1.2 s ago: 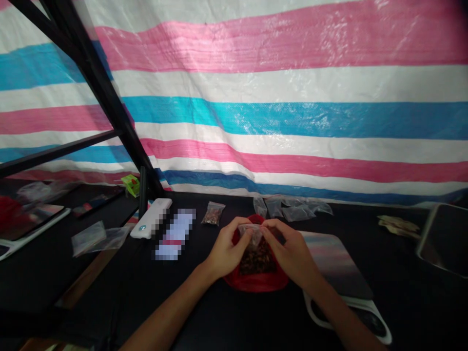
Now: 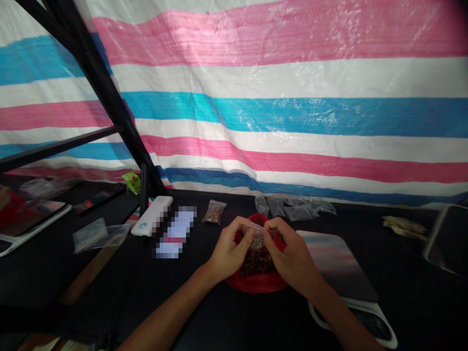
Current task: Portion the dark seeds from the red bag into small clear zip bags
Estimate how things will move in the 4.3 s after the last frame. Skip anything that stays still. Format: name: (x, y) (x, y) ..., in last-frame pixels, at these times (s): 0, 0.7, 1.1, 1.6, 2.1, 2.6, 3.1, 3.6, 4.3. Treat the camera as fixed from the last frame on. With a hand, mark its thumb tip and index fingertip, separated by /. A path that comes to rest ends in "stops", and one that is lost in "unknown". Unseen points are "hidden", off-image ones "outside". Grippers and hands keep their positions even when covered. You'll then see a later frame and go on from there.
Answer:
small clear zip bag of seeds: (254, 237) (256, 240) (257, 243) (226, 208) stops
small clear zip bag: (261, 205) (261, 205) (261, 205) (261, 205) (261, 205) (256, 205) (251, 204) (243, 214) (252, 224)
left hand: (254, 229)/(257, 230) (254, 229)/(257, 230) (260, 235)/(260, 242) (224, 199)/(217, 191) (221, 218)/(232, 215) (220, 216)/(228, 206) (219, 219)/(228, 204) (245, 228)/(242, 198) (250, 227)/(245, 212)
right hand: (264, 231)/(264, 236) (265, 231)/(264, 238) (261, 235)/(261, 239) (280, 219)/(275, 212) (265, 220)/(261, 219) (263, 212)/(260, 215) (260, 210)/(256, 212) (258, 232)/(247, 225) (262, 222)/(260, 223)

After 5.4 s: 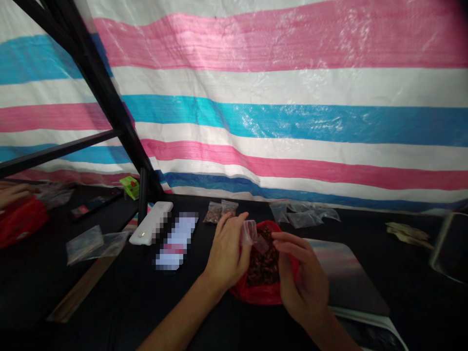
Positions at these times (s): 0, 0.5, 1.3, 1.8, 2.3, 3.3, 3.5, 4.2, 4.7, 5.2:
small clear zip bag: (249, 233) (257, 247) (224, 269) (240, 282) (233, 279) (230, 266) (222, 274) (254, 241) (249, 240) (256, 243)
small clear plastic scoop cup: (261, 245) (265, 246) (271, 249) (278, 260) (273, 258) (264, 249) (261, 251) (271, 240) (256, 238) (264, 243)
left hand: (245, 238)/(250, 216) (253, 252)/(256, 249) (239, 261)/(228, 262) (252, 278)/(241, 279) (250, 270)/(239, 265) (254, 264)/(246, 250) (240, 269)/(229, 262) (252, 245)/(256, 239) (254, 247)/(258, 230) (263, 254)/(260, 230)
right hand: (280, 251)/(273, 245) (262, 246)/(259, 236) (282, 256)/(263, 246) (286, 266)/(268, 257) (275, 265)/(263, 255) (265, 256)/(255, 247) (264, 257)/(252, 241) (268, 247)/(261, 232) (262, 253)/(254, 231) (265, 251)/(262, 231)

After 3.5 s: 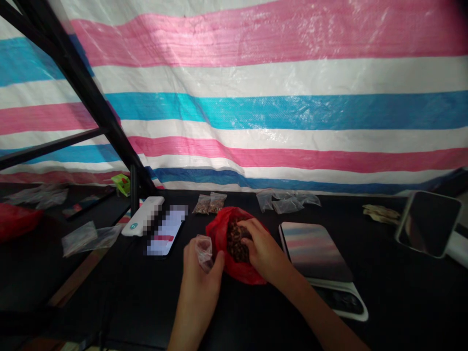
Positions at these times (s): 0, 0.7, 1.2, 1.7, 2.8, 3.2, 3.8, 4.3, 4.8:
small clear zip bag: (204, 252) (236, 224) (232, 224) (238, 226) (218, 211) (216, 207) (221, 215) stops
small clear plastic scoop cup: (244, 233) (250, 221) (238, 221) (243, 224) (260, 212) (266, 207) (253, 228) hidden hidden
red plastic bag of dark seeds: (236, 244) (236, 244) (236, 244) (236, 244) (243, 238) (245, 234) (241, 239) (243, 238) (245, 238)
left hand: (222, 248)/(213, 243) (236, 228)/(239, 223) (237, 230)/(241, 214) (245, 236)/(243, 215) (224, 223)/(226, 201) (220, 216)/(221, 198) (225, 219)/(234, 211) (232, 223)/(236, 213) (234, 218)/(237, 211)
right hand: (248, 240)/(237, 226) (249, 229)/(243, 216) (243, 234)/(235, 215) (246, 232)/(242, 214) (268, 217)/(257, 206) (273, 213)/(265, 200) (260, 232)/(247, 225) (259, 235)/(245, 221) (263, 238)/(245, 224)

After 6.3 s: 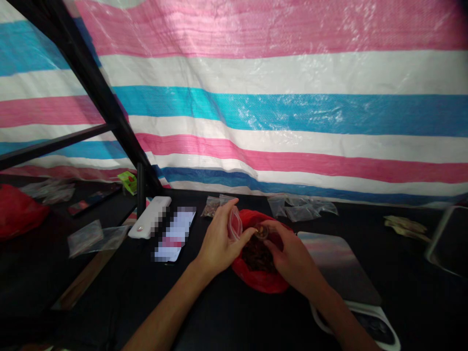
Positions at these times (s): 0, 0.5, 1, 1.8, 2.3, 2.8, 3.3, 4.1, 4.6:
small clear zip bag: (235, 224) (249, 244) (247, 241) (247, 277) (243, 289) (225, 277) (225, 271) (221, 270) (250, 234)
small clear plastic scoop cup: (262, 233) (255, 242) (256, 241) (257, 252) (258, 258) (255, 254) (255, 251) (256, 240) (260, 233)
left hand: (250, 230)/(239, 202) (257, 248)/(257, 235) (259, 248)/(257, 237) (249, 271)/(248, 275) (247, 280)/(244, 291) (237, 278)/(230, 281) (237, 276)/(232, 274) (225, 258)/(220, 257) (257, 241)/(258, 234)
right hand: (267, 240)/(259, 227) (264, 248)/(248, 235) (257, 250)/(251, 234) (284, 253)/(259, 246) (268, 268)/(252, 257) (260, 261)/(250, 247) (261, 256)/(249, 242) (260, 249)/(254, 235) (266, 241)/(258, 227)

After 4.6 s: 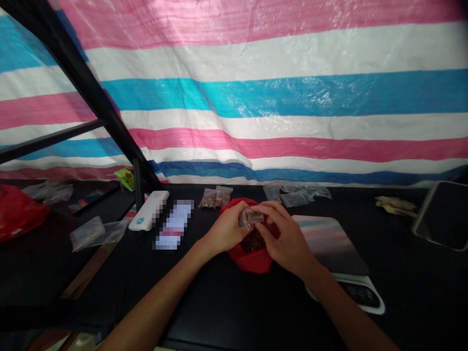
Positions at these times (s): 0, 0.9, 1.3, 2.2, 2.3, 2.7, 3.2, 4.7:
small clear zip bag: (246, 219) (226, 207) (207, 198) (231, 211) (230, 211) (229, 209) (240, 221) (231, 211)
small clear plastic scoop cup: (254, 216) (258, 214) (267, 220) (254, 225) (253, 225) (252, 212) (246, 212) (253, 218)
left hand: (253, 226)/(253, 219) (239, 203)/(233, 202) (219, 192)/(213, 195) (239, 218)/(235, 213) (239, 217)/(235, 212) (238, 208)/(235, 208) (251, 221)/(249, 214) (237, 209)/(236, 208)
right hand: (261, 223)/(252, 211) (265, 221)/(259, 210) (274, 222)/(266, 213) (258, 230)/(251, 219) (258, 231)/(250, 221) (258, 222)/(254, 210) (260, 224)/(248, 209) (261, 226)/(255, 216)

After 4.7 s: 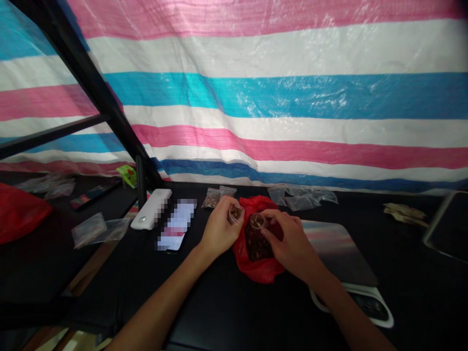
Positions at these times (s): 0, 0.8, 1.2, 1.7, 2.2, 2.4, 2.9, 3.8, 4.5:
small clear zip bag: (235, 214) (243, 219) (245, 221) (248, 224) (256, 227) (260, 228) (335, 241) (337, 251) (332, 240)
left hand: (241, 212)/(240, 211) (244, 220)/(247, 212) (244, 232)/(260, 221) (253, 226)/(253, 221) (265, 238)/(264, 220) (274, 250)/(267, 215) (249, 220)/(248, 198) (235, 211)/(240, 211) (233, 203)/(234, 211)
right hand: (265, 230)/(260, 220) (270, 228)/(261, 212) (278, 219)/(272, 209) (268, 234)/(259, 225) (260, 235)/(268, 210) (258, 229)/(260, 210) (326, 243)/(322, 220) (385, 246)/(379, 234) (321, 242)/(317, 222)

